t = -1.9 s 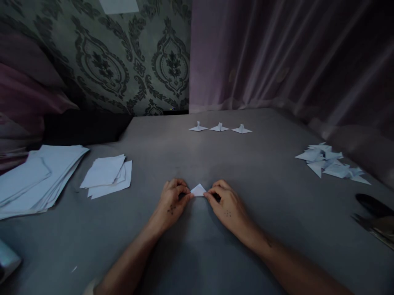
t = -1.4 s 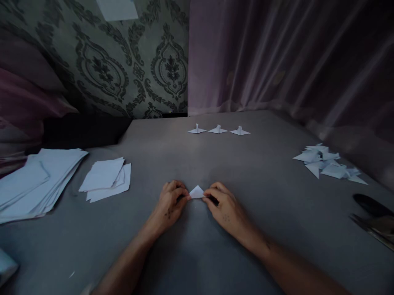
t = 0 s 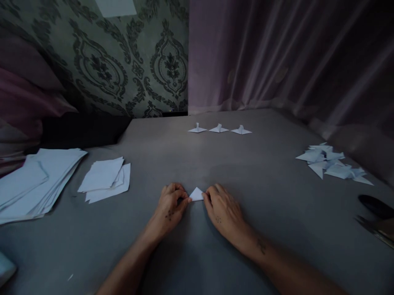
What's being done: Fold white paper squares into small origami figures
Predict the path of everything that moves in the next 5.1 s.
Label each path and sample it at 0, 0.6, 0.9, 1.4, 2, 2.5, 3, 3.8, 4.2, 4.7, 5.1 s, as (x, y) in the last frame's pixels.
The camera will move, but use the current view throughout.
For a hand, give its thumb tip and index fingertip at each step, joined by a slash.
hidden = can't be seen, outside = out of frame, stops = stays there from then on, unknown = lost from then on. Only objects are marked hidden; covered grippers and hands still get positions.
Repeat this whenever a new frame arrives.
left hand: (190, 197)/(189, 203) (190, 196)/(188, 203) (189, 196)/(188, 202) (189, 197)/(189, 195) (196, 203)/(195, 201) (189, 212)/(185, 212) (186, 207)/(186, 205) (192, 204)/(195, 204) (196, 203)/(195, 197) (196, 201)/(195, 192) (197, 201)/(199, 194)
right hand: (206, 194)/(208, 200) (206, 193)/(208, 199) (206, 194)/(208, 199) (210, 194)/(214, 197) (206, 205)/(194, 199) (196, 213)/(195, 202) (193, 210)/(192, 208) (209, 192)/(204, 192) (204, 202)/(201, 191) (199, 211)/(197, 192) (200, 208)/(197, 191)

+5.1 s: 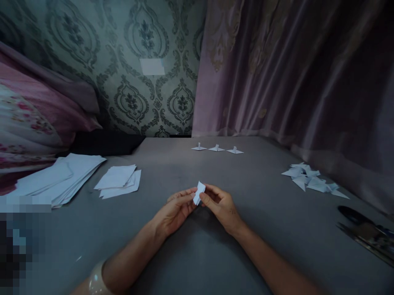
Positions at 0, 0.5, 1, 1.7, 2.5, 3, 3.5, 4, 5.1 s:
white folded origami paper: (199, 193) (198, 194) (205, 193) (184, 196) (193, 199) (200, 198) (198, 199) (196, 196) (190, 190)
left hand: (197, 195)/(199, 189) (198, 195)/(199, 191) (206, 201)/(205, 195) (185, 182)/(186, 188) (193, 186)/(195, 192) (203, 199)/(198, 185) (191, 193)/(194, 189) (193, 193)/(193, 186) (192, 207)/(192, 209)
right hand: (201, 194)/(198, 186) (201, 194)/(199, 187) (200, 196)/(203, 199) (187, 217)/(186, 215) (201, 192)/(199, 194) (199, 198)/(198, 198) (203, 190)/(205, 189) (206, 190)/(208, 182) (208, 205)/(198, 202)

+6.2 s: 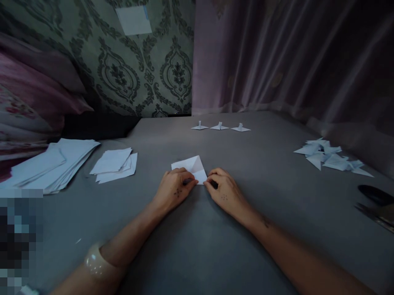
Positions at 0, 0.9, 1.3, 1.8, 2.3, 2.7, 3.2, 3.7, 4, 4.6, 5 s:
left hand: (196, 180)/(195, 183) (196, 181)/(195, 182) (195, 180)/(195, 181) (194, 179)/(195, 181) (195, 180)/(195, 181) (195, 180)/(195, 181) (195, 180)/(194, 180) (190, 182)/(188, 182) stops
right hand: (207, 181)/(206, 186) (213, 186)/(205, 185) (209, 183)/(207, 186) (209, 181)/(207, 185) (208, 182)/(209, 185) (216, 182)/(214, 180) (205, 194)/(200, 190) (203, 195)/(196, 182) (200, 194)/(194, 181) (203, 195)/(201, 186) (201, 190)/(199, 178)

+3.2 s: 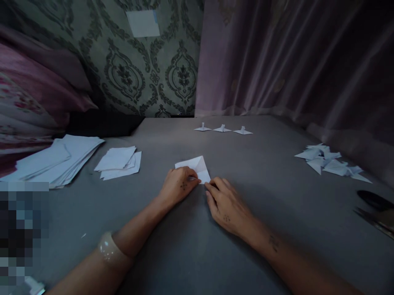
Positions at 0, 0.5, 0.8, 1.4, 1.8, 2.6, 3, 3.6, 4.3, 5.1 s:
white folded origami paper: (195, 170) (194, 170) (194, 170) (195, 171) (195, 170) (212, 173) stops
left hand: (199, 180)/(197, 180) (194, 182)/(191, 181) (193, 178)/(190, 181) (191, 182)/(190, 181) (192, 180)/(193, 180) (193, 189)/(200, 188) (201, 188)/(198, 189) (198, 183)/(199, 185) (201, 186)/(207, 188) (202, 194)/(214, 187)
right hand: (209, 193)/(203, 189) (207, 195)/(200, 182) (203, 193)/(198, 181) (206, 194)/(204, 186) (205, 190)/(203, 178) (213, 189)/(205, 186) (214, 186)/(211, 189) (213, 180)/(212, 181) (212, 180)/(212, 181) (223, 179)/(212, 169)

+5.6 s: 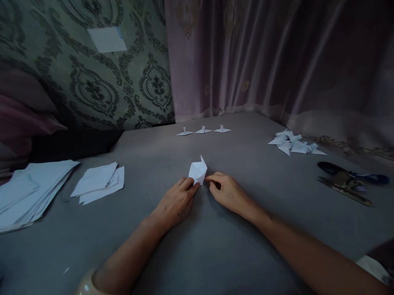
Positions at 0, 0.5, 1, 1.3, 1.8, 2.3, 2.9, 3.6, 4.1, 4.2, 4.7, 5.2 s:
white folded origami paper: (198, 171) (196, 173) (196, 173) (195, 172) (192, 174) (192, 174) (189, 175) (178, 178) (178, 178) (178, 176) stops
left hand: (192, 194)/(202, 187) (189, 195)/(201, 186) (187, 184)/(186, 184) (187, 184)/(187, 184) (175, 176)/(177, 177) (175, 178)/(178, 178) (170, 188)/(184, 171) (185, 189)/(185, 191) (184, 190)/(184, 194) (182, 190)/(185, 193) (186, 186)/(185, 191) (187, 182)/(186, 188)
right hand: (212, 183)/(203, 180) (209, 193)/(199, 189) (206, 195)/(198, 187) (203, 197)/(195, 188) (194, 199)/(185, 188) (202, 189)/(196, 187) (206, 171)/(194, 178) (202, 183)/(192, 182) (200, 192)/(193, 191) (199, 191)/(193, 190) (197, 188)/(194, 189) (196, 183)/(195, 186)

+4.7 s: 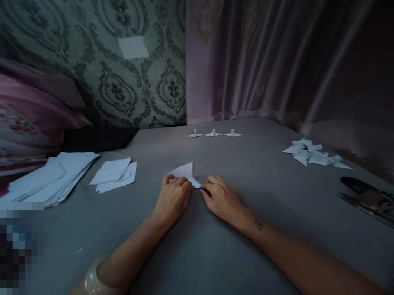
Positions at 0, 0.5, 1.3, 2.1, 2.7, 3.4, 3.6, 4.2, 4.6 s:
white folded origami paper: (185, 175) (184, 174) (186, 174) (185, 173) (185, 174) (185, 174) (185, 174) (187, 174) (196, 170)
left hand: (192, 186)/(191, 191) (194, 183)/(192, 188) (194, 183)/(192, 187) (194, 182)/(191, 186) (188, 186)/(186, 185) (178, 184)/(176, 186) (183, 181)/(181, 183) (186, 178)/(185, 181) (190, 177)/(191, 179)
right hand: (203, 190)/(200, 191) (202, 185)/(201, 188) (211, 194)/(199, 190) (211, 193)/(199, 192) (201, 199)/(194, 194) (199, 199)/(193, 193) (197, 198)/(192, 190) (191, 196)/(189, 184) (204, 189)/(205, 179)

